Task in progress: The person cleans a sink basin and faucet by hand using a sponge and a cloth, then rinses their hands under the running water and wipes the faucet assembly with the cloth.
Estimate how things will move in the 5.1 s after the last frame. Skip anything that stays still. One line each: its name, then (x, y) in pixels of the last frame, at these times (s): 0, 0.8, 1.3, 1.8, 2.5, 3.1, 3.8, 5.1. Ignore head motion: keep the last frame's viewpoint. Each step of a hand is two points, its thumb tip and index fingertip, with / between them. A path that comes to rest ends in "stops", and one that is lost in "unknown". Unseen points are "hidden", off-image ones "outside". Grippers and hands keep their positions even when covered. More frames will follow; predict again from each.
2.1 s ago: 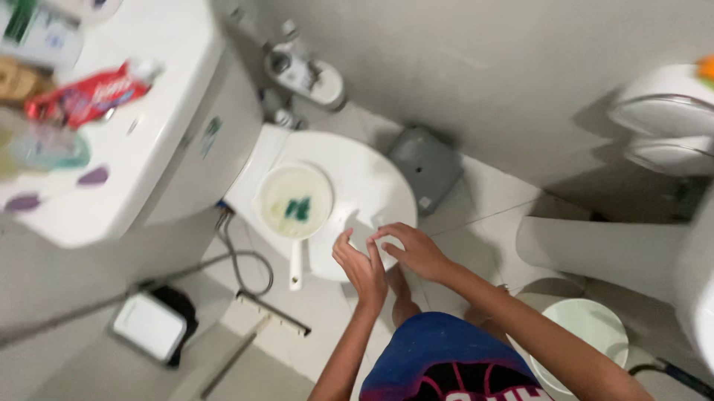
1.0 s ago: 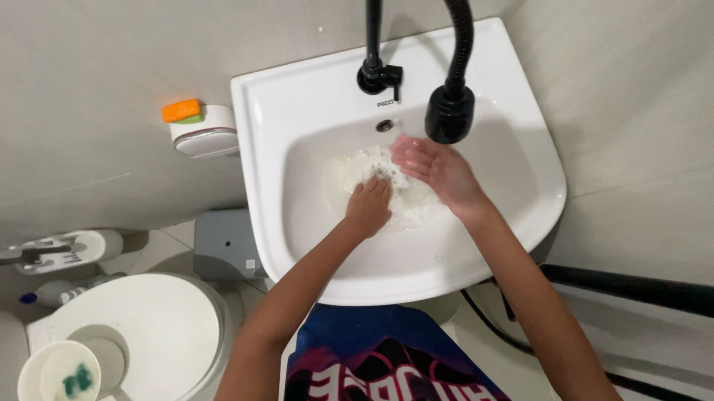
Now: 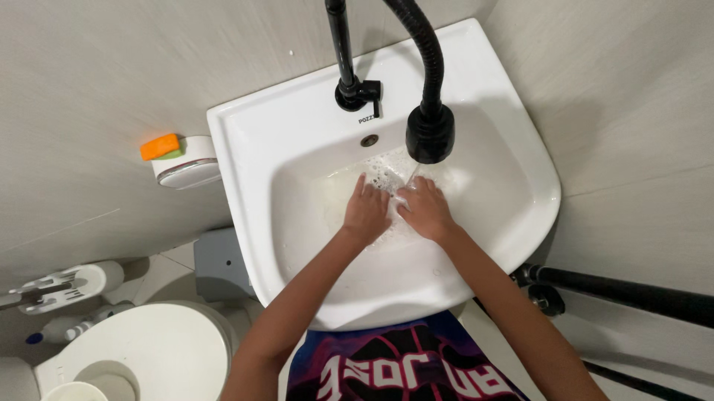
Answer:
left hand: (386, 212)/(381, 195) (420, 122)/(428, 129) (379, 143)/(403, 122) (376, 98)/(394, 84) (330, 143)/(347, 120) (407, 160)/(407, 137) (406, 106)/(427, 122) (352, 136)/(383, 118)
right hand: (399, 207)/(398, 192) (431, 145)/(410, 137) (451, 142)/(426, 128) (468, 100)/(425, 79) (398, 126)/(368, 107) (438, 140)/(423, 124) (459, 135)/(432, 115) (427, 146)/(406, 123)

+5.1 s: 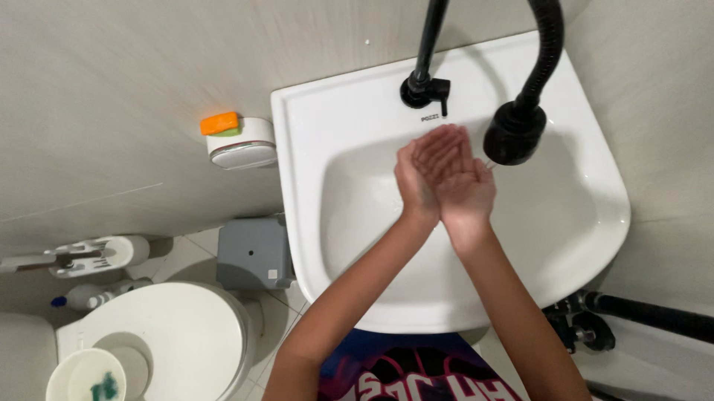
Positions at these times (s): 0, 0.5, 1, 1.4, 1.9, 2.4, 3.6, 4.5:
left hand: (411, 141)/(443, 127) (402, 147)/(437, 133) (289, 145)/(314, 145) (346, 166)/(326, 121) (416, 293)/(396, 248) (429, 239)/(430, 208) (451, 212)/(462, 230) (406, 224)/(413, 198)
right hand: (479, 161)/(461, 136) (474, 160)/(451, 130) (372, 140)/(345, 116) (431, 131)/(405, 107) (486, 170)/(466, 146) (520, 133)/(495, 112) (522, 215)/(510, 223) (532, 190)/(499, 196)

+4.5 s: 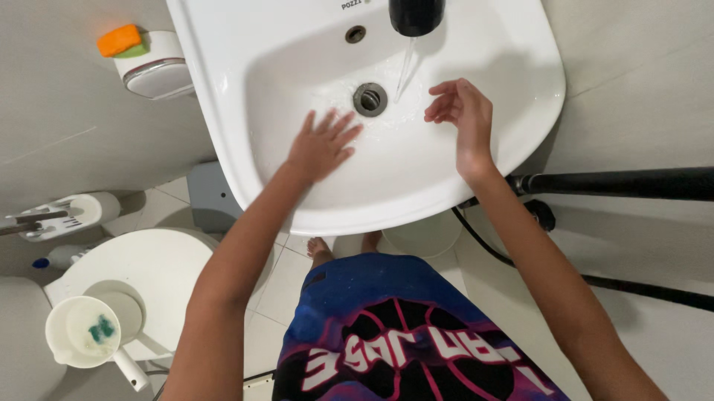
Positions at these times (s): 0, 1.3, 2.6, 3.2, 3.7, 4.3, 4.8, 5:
left hand: (356, 149)/(361, 123) (295, 100)/(309, 124) (324, 138)/(337, 156) (358, 58)/(389, 43) (473, 36)/(492, 45) (408, 29)/(432, 24) (434, 117)/(456, 126) (391, 84)/(417, 77)
right hand: (462, 78)/(432, 93) (365, 101)/(353, 114) (448, 118)/(434, 113) (440, 63)/(417, 39) (519, 71)/(502, 58) (481, 42)/(459, 9) (552, 114)/(520, 99) (530, 79)/(490, 73)

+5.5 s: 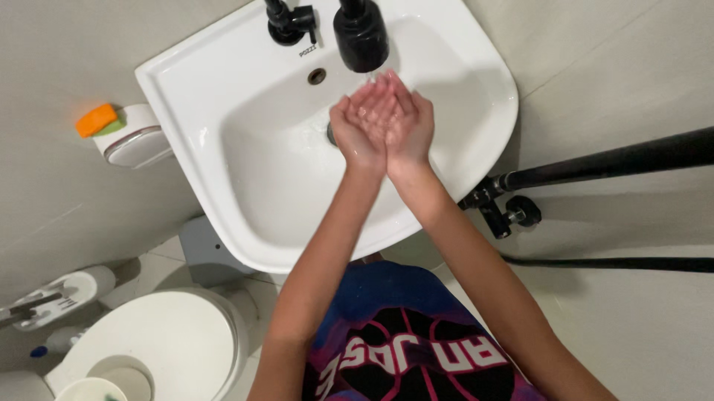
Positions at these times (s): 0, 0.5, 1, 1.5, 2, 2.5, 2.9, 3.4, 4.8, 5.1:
left hand: (345, 101)/(371, 89) (281, 185)/(299, 189) (403, 183)/(400, 163) (297, 194)/(274, 162) (336, 173)/(305, 140) (350, 151)/(338, 131) (345, 96)/(367, 89) (301, 105)/(310, 94) (380, 31)/(387, 16) (394, 103)/(406, 90)
right hand: (415, 92)/(388, 75) (479, 107)/(451, 115) (382, 114)/(365, 125) (409, 156)/(444, 119) (358, 172)/(381, 126) (376, 129)/(371, 132) (407, 95)/(375, 89) (357, 76)/(324, 87) (376, 45)/(353, 38) (344, 79)/(325, 85)

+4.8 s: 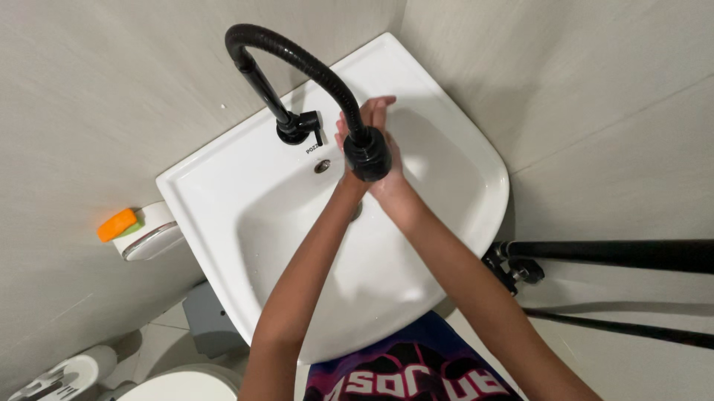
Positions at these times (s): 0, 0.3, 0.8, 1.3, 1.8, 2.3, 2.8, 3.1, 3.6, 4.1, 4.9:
left hand: (383, 113)/(389, 99) (399, 178)/(411, 166) (351, 148)/(372, 141) (321, 188)/(344, 183) (283, 262)/(296, 277) (381, 275)/(368, 244) (370, 244)/(350, 212) (380, 185)/(387, 180) (321, 139)/(352, 152) (277, 170)/(258, 159) (344, 193)/(352, 188)
right hand: (379, 122)/(357, 114) (349, 153)/(331, 157) (371, 154)/(366, 153) (397, 179)/(377, 172) (376, 181)/(363, 180) (391, 152)/(359, 157) (394, 153)/(361, 155) (412, 160)/(389, 162) (399, 160)/(379, 154) (375, 162)/(373, 122) (365, 170)/(355, 147)

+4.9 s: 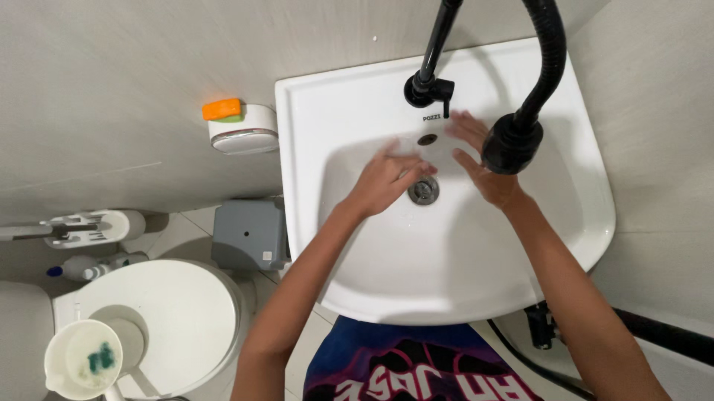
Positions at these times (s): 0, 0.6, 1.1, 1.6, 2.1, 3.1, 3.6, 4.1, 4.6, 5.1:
black faucet lever handle: (446, 98) (446, 98) (446, 98) (445, 98) (440, 87) (442, 68) (442, 68) hidden hidden hidden
left hand: (423, 168)/(428, 168) (437, 111)/(456, 128) (444, 128)/(471, 135) (432, 115)/(454, 115) (433, 78)/(444, 80) (387, 223)/(387, 218) (339, 252)/(336, 248) (222, 364)/(206, 341) outside outside
right hand: (452, 154)/(448, 129) (475, 154)/(466, 182) (486, 165)/(472, 172) (520, 157)/(503, 177) (500, 172)/(482, 184) (425, 211)/(433, 212) (362, 227)/(371, 223) (229, 367)/(204, 337) outside outside

